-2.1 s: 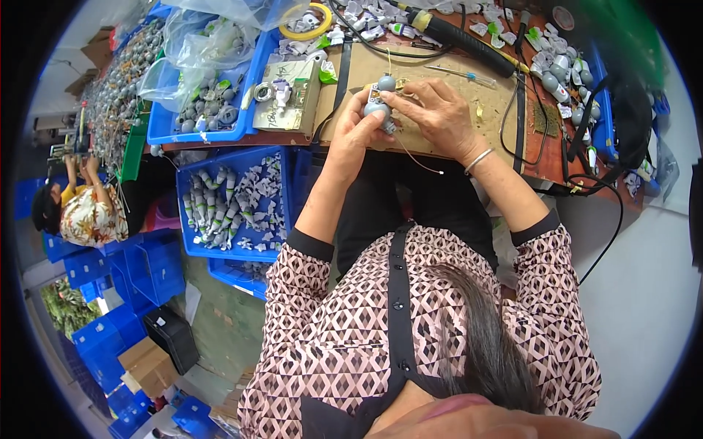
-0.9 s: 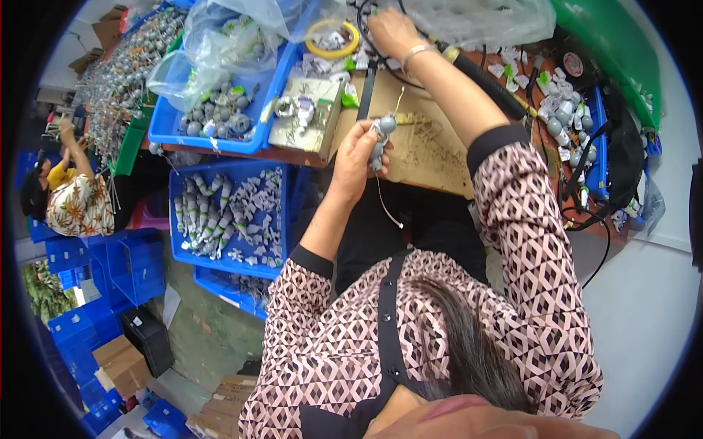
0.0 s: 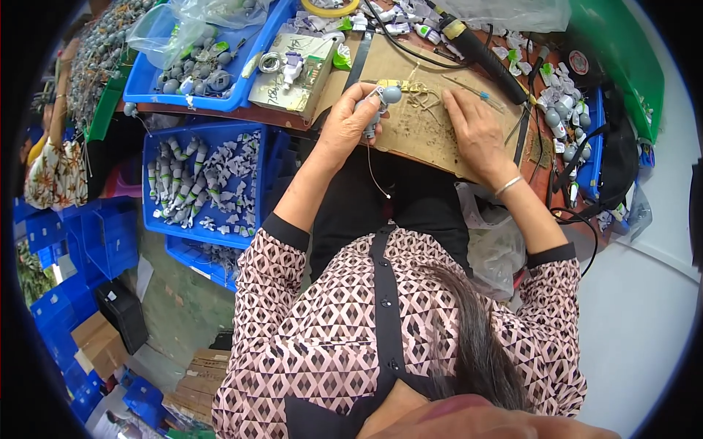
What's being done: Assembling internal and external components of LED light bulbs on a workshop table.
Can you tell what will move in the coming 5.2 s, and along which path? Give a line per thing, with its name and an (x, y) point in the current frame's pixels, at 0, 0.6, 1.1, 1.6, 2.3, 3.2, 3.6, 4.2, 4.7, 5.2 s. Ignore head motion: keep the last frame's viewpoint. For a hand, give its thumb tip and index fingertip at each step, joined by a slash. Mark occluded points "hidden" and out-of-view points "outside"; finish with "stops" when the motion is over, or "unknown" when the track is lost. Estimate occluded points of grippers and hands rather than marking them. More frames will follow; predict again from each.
grey bulb-shaped assembly with wires: (381, 105) (393, 110) (385, 116) (382, 116) (381, 109) (378, 106) (379, 108) (377, 111) (393, 133) (408, 121)
white plastic cover shell: hidden (462, 88) (407, 102) (412, 126) (410, 115) (409, 115) (399, 106) (401, 121) (403, 133) (414, 119)
black electric screwdriver: (481, 55) (481, 55) (481, 55) (481, 55) (481, 55) (481, 55) (481, 55) (481, 55) (481, 55) (473, 43)
left hand: (377, 94)/(385, 94) (384, 99)/(396, 96) (377, 103)/(393, 101) (377, 96)/(396, 103) (383, 112)/(393, 103) (392, 110)/(390, 98) (390, 114)/(389, 104) (385, 123)/(389, 107) (399, 139)/(395, 126) (401, 131)/(412, 98)
right hand: (458, 112)/(448, 91) (456, 100)/(459, 78) (411, 112)/(402, 85) (414, 139)/(407, 115) (411, 131)/(411, 103) (411, 131)/(408, 98) (401, 118)/(394, 94) (404, 119)/(389, 102) (406, 147)/(410, 129) (460, 49)/(474, 29)

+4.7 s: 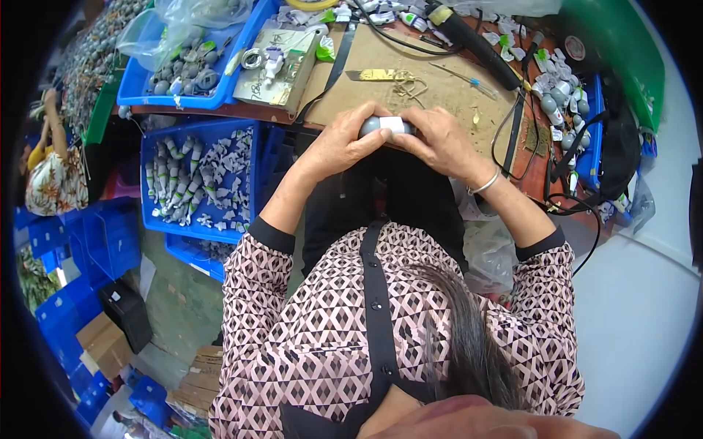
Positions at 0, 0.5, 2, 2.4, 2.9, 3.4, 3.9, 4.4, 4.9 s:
grey bulb-shaped assembly with wires: (382, 126) (397, 113) (393, 99) (404, 101) (402, 103) (405, 101) (414, 104) (423, 103) (423, 103)
white plastic cover shell: (392, 125) (403, 111) (399, 97) (412, 99) (409, 101) (414, 99) (423, 100) (429, 101) (429, 100)
black electric screwdriver: (471, 44) (459, 30) (475, 8) outside outside (491, 18) (493, 26) stops
left hand: (388, 132)/(384, 119) (390, 123)/(400, 89) (387, 116)/(390, 90) (397, 119)/(399, 92) (397, 120)/(400, 92) (402, 118)/(403, 91) (410, 119)/(411, 89) (417, 126)/(416, 93) (419, 125)/(418, 93)
right hand: (396, 139)/(399, 121) (451, 37)/(464, 16) outside outside outside (483, 19)/(500, 4) outside outside outside

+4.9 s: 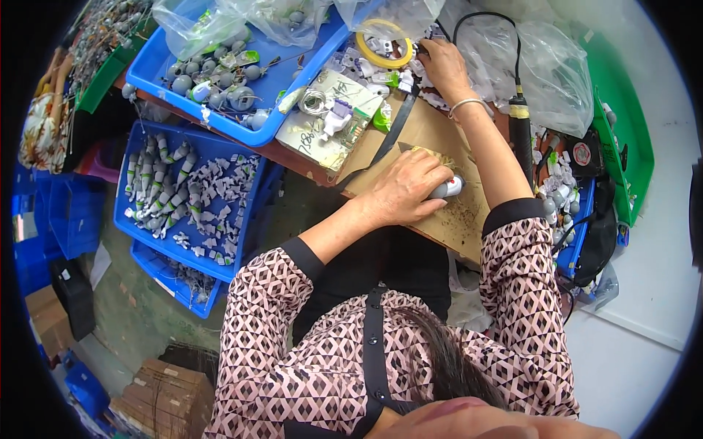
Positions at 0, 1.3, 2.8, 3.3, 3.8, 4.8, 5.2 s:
black electric screwdriver: (521, 139) (521, 139) (521, 139) (521, 139) (521, 139) (521, 139) (511, 120)
left hand: (438, 205)/(446, 179) (427, 200)/(439, 177) (433, 205)/(443, 180) (431, 204)/(443, 180) (432, 203)/(442, 179) (428, 199)/(441, 176) (422, 203)/(436, 178)
right hand: (420, 54)/(420, 44) (418, 103)/(417, 101) (414, 44)/(400, 26) (407, 41)/(407, 26) (413, 41)/(417, 35) (427, 84)/(428, 78) (501, 113)/(515, 97)

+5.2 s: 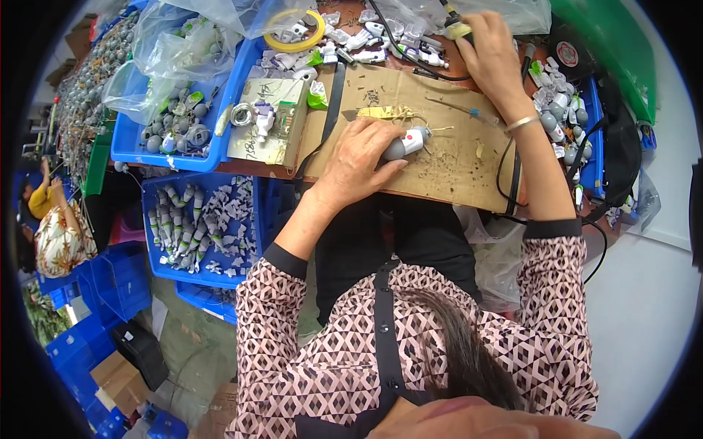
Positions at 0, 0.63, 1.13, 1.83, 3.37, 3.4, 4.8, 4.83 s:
black electric screwdriver: (470, 42) (486, 53) (466, 60) (459, 120) (445, 79) (448, 77) (510, 76) (510, 76)
left hand: (400, 162)/(403, 132) (371, 91)/(375, 85) (248, 213)/(250, 212) (308, 234)/(308, 228) (375, 105)/(374, 100) (378, 98)/(375, 94) (399, 146)/(401, 121) (400, 147)/(401, 122)
right hand: (454, 39)/(461, 16) (494, 49)/(487, 34) (471, 82)/(478, 52) (403, 256)/(393, 248) (451, 105)/(465, 73) (454, 100)/(468, 68) (559, 41)/(526, 2) (555, 44)/(521, 6)

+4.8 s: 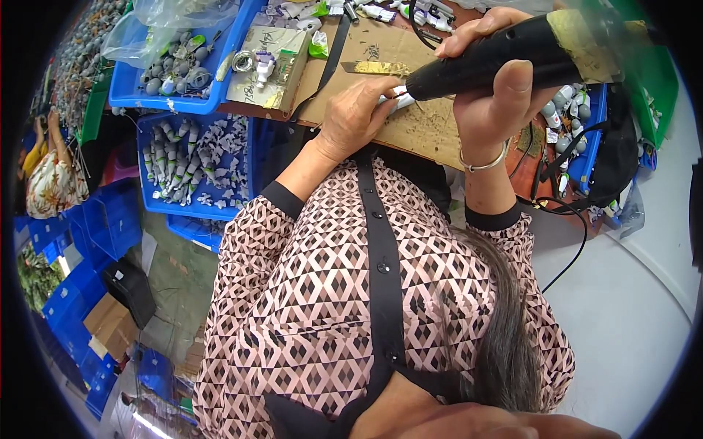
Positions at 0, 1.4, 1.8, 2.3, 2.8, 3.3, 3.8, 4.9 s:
grey bulb-shaped assembly with wires: (395, 101) (390, 106) (390, 105) (376, 76) (364, 62) (372, 77) (362, 78) (377, 106)
white plastic cover shell: (403, 99) (400, 103) (400, 101) (381, 73) (368, 58) (378, 73) (361, 74) (380, 104)
black electric screwdriver: (511, 57) (486, 76) (488, 73) (457, 13) (471, 50) (471, 50) (471, 50) (489, 30)
left hand: (391, 102)/(395, 80) (390, 120)/(390, 93) (393, 120)/(390, 93) (366, 85)/(367, 69) (342, 61)/(357, 55) (355, 65)/(366, 67) (374, 73)/(369, 60) (379, 115)/(374, 94)
right hand: (538, 57)/(530, 3) (440, 104)/(436, 44) (447, 97)/(453, 32) (447, 16)/outside (392, 70)/(397, 56) (403, 67)/(410, 62) (384, 63)/(392, 58) (476, 12)/outside

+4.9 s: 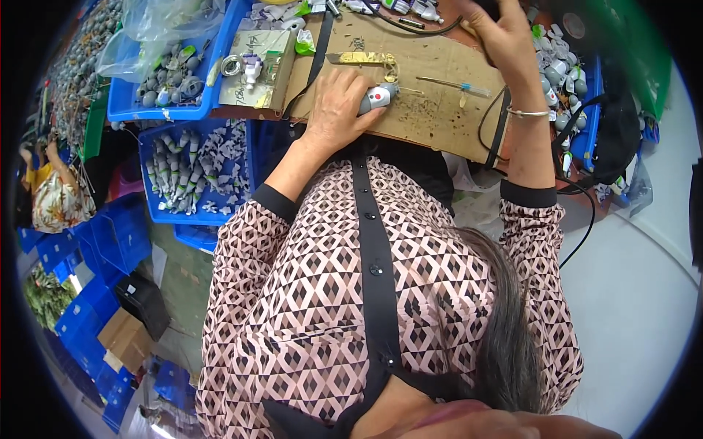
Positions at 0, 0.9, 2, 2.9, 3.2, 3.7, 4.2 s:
grey bulb-shaped assembly with wires: (376, 99) (378, 103) (382, 101) (379, 98) (380, 93) (354, 71) (357, 71)
white plastic cover shell: (379, 97) (384, 100) (386, 99) (386, 96) (385, 91) (359, 69) (362, 70)
black electric screwdriver: (483, 11) (461, 41) (449, 32) (472, 25) outside (463, 36) (463, 36)
left hand: (379, 107)/(372, 87) (386, 109)/(377, 87) (388, 107)/(378, 83) (372, 114)/(381, 95) (371, 108)/(375, 85) (356, 86)/(346, 66) (350, 82)/(342, 67)
right hand: outside (424, 78)/outside (392, 70)/outside (440, 25)/outside outside (413, 51)/(419, 39) (385, 74)/(389, 66)

